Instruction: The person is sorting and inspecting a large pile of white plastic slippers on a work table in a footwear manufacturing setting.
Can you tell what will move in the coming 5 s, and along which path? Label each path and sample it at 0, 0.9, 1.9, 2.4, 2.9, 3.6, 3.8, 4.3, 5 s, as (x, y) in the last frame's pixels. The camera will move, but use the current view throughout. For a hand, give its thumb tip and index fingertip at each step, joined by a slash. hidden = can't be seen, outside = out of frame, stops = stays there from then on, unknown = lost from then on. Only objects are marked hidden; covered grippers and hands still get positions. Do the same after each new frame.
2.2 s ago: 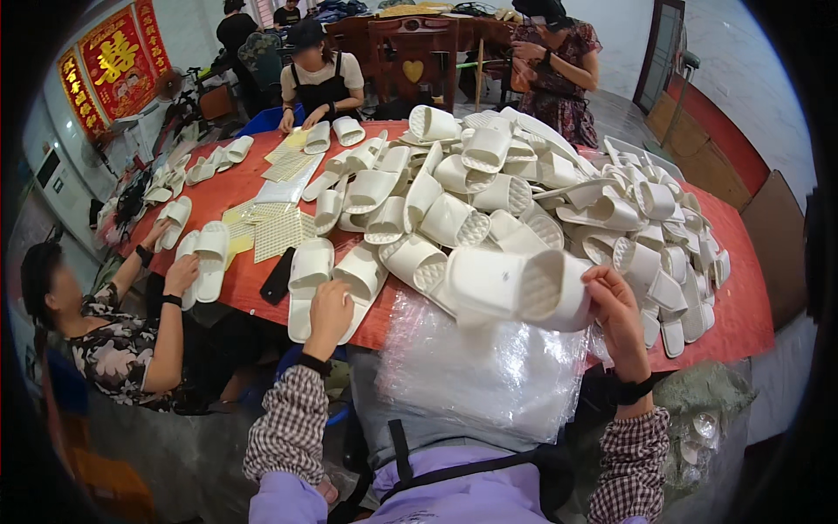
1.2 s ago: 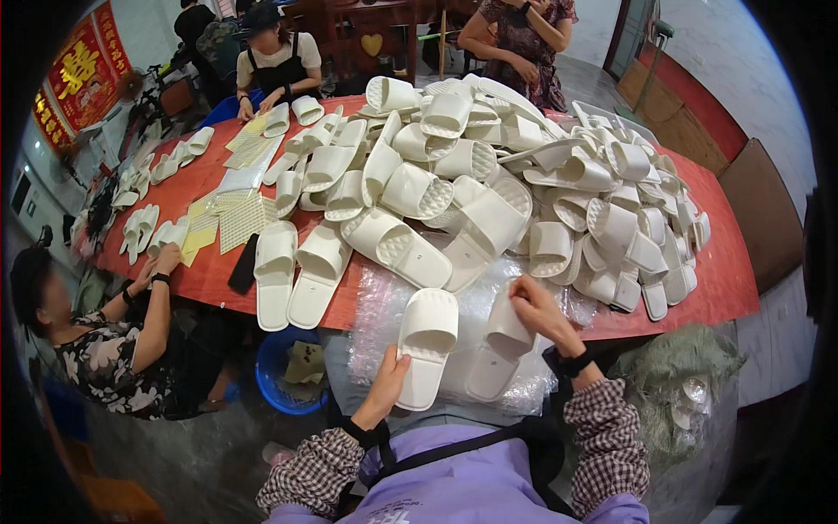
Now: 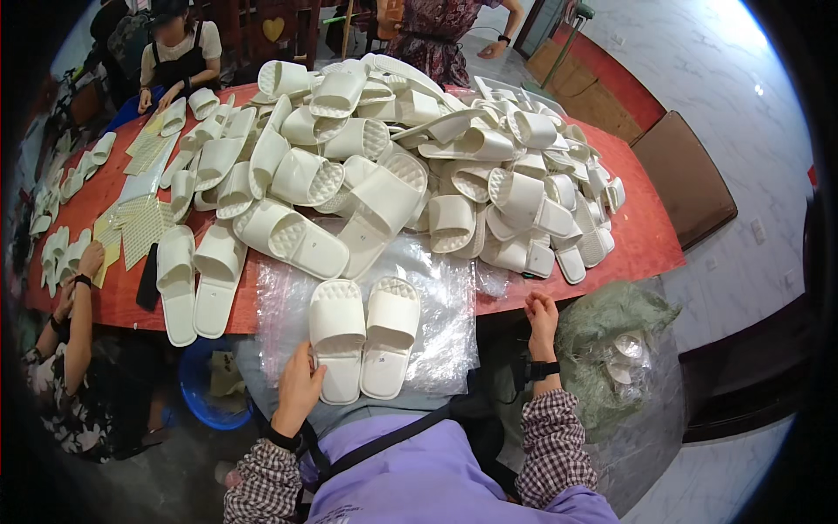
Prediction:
left hand: (323, 368)/(312, 342) (323, 373)/(307, 341) (368, 391)/(370, 359) (369, 406)/(371, 396) (347, 432)/(343, 429) (340, 391)/(333, 389) (345, 379)/(338, 380) (354, 367)/(347, 368) (373, 356)/(355, 339)
right hand: (535, 298)/(532, 291) (524, 302)/(521, 304) (492, 395)/(502, 394) (578, 463)/(572, 442) (409, 372)/(401, 349) (382, 383)/(386, 339) (402, 358)/(396, 344) (420, 279)/(420, 277) (344, 284)/(333, 283)

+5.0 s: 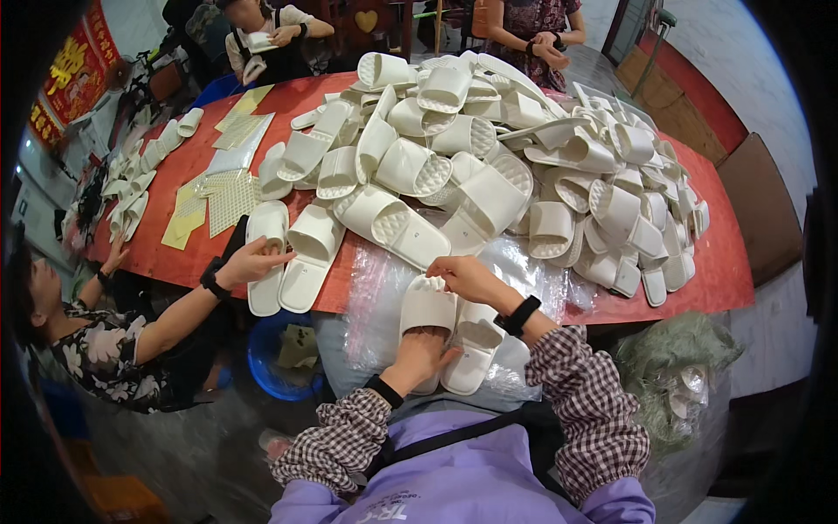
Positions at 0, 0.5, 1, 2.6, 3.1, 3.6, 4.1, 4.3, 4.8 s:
white plastic slipper: (427, 321) (426, 317) (425, 344) (425, 344) (425, 344) (428, 315) (304, 272) (262, 259) (264, 264)
white plastic slipper: (475, 341) (475, 341) (475, 341) (475, 341) (475, 341) (474, 338) (365, 287) (311, 276) (303, 266)
left hand: (458, 351)/(443, 332) (449, 361)/(439, 340) (444, 289)/(448, 270) (458, 294)/(458, 291) (454, 295)/(456, 289) (450, 383)/(461, 352) (342, 328)/(332, 306) (294, 289)/(289, 278) (326, 295)/(325, 286)
right hand: (443, 277)/(432, 274) (448, 277)/(430, 273) (460, 292)/(445, 280) (461, 290)/(465, 291) (464, 290)/(467, 289) (455, 307)/(460, 299) (481, 299)/(481, 285) (517, 296)/(510, 290) (499, 256)/(499, 241)

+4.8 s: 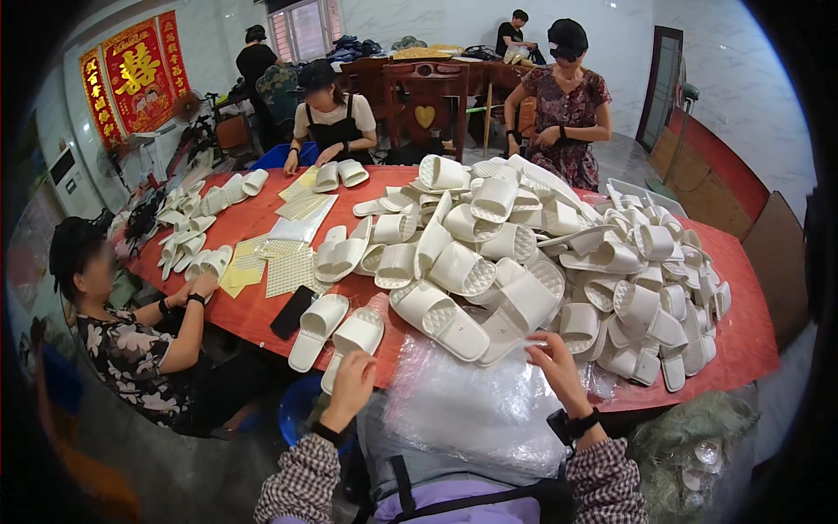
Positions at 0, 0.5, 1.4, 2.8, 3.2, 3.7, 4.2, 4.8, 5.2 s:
white plastic slipper: (521, 307) (523, 306) (546, 232) (454, 397) (452, 390) (458, 394) (455, 396) (463, 386) (457, 390)
white plastic slipper: hidden hidden (532, 296) (530, 393) (508, 396) (514, 402) stops
left hand: (373, 369)/(373, 361) (443, 430)/(449, 416) (439, 437)/(446, 420) (446, 403)/(440, 386) (437, 399)/(427, 380) (441, 407)/(431, 381) (437, 407)/(432, 382) (446, 412)/(434, 383) (442, 412)/(427, 386)
right hand: (531, 350)/(532, 337) (524, 317)/(537, 312) (565, 227)/(565, 226) (557, 396)/(555, 384) (526, 408)/(532, 386) (529, 414)/(533, 395) (523, 416)/(527, 395) (537, 412)/(548, 389) (629, 388)/(627, 383)

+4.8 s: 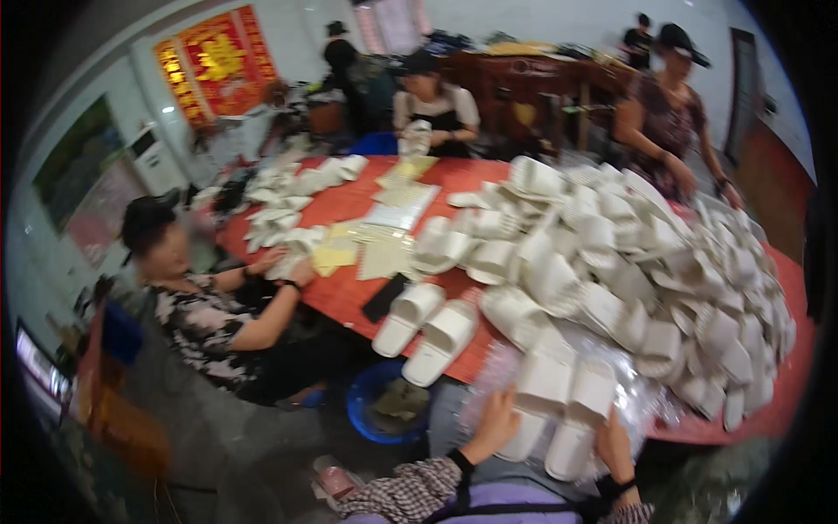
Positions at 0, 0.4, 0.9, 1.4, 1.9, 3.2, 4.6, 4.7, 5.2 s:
left hand: (515, 415)/(510, 384) (513, 415)/(503, 387) (555, 436)/(568, 414) (554, 434)/(554, 399) (552, 444)/(560, 410) (550, 438)/(560, 414) (500, 474)/(501, 470) (502, 468)/(502, 463) (522, 436)/(519, 431)
right hand: (600, 427)/(615, 405) (688, 416)/(687, 410) (681, 429)/(687, 420) (679, 428)/(682, 419) (680, 422)/(680, 423) unknown

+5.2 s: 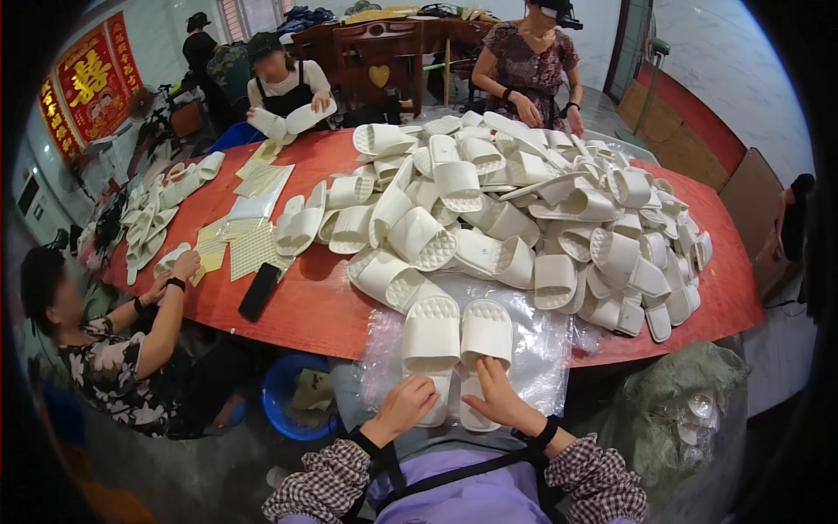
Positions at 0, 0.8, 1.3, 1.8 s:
left hand: (437, 398)/(431, 394) (446, 385)/(441, 371) (457, 384)/(448, 358) (449, 384)/(453, 359)
right hand: (465, 400)/(478, 363) (508, 308)/(507, 303) (442, 305)/(434, 302) (455, 301)/(450, 299)

